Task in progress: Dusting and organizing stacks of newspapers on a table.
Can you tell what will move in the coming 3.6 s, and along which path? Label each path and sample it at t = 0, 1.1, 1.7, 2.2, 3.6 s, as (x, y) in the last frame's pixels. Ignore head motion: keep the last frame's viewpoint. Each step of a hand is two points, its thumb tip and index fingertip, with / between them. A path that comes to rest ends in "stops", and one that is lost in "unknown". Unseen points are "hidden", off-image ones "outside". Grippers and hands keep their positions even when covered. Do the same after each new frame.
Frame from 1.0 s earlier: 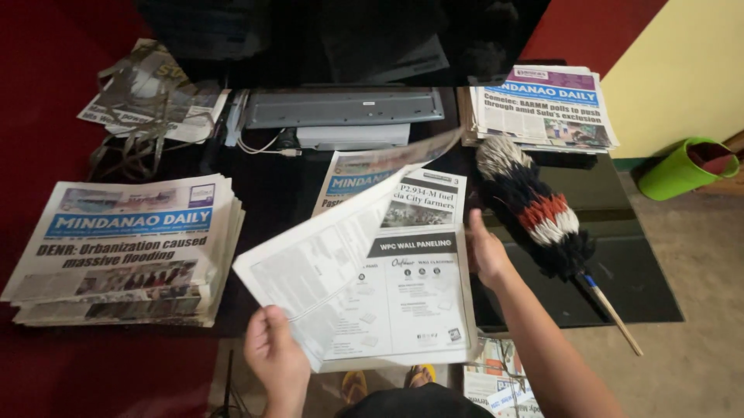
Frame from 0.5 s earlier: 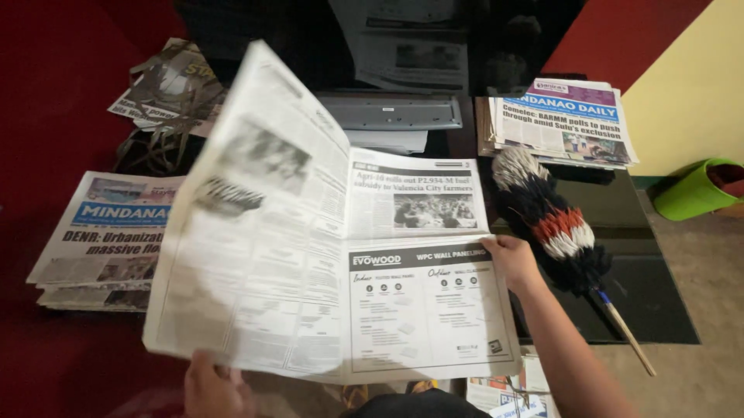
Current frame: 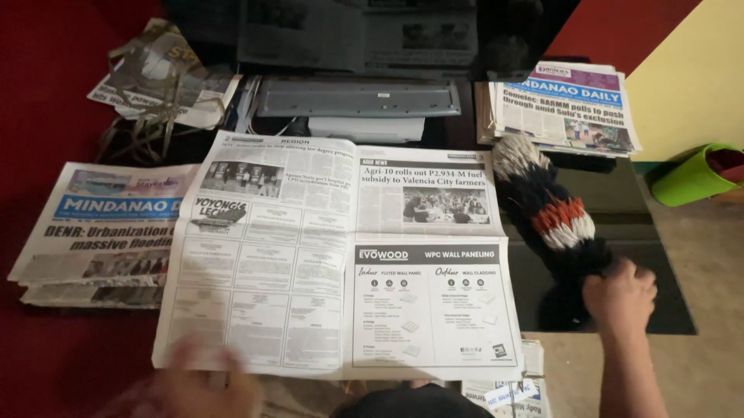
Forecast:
newspaper with wall paneling advert: (346, 253) (346, 253) (346, 253) (346, 253) (422, 260)
black, white and red yarn duster: (563, 224) (504, 219) (642, 249) (653, 249) (653, 249)
right hand: (601, 271)/(617, 255) (514, 311)/(510, 296) (645, 335)/(647, 316) (602, 337)/(615, 335) (624, 354)/(612, 351)

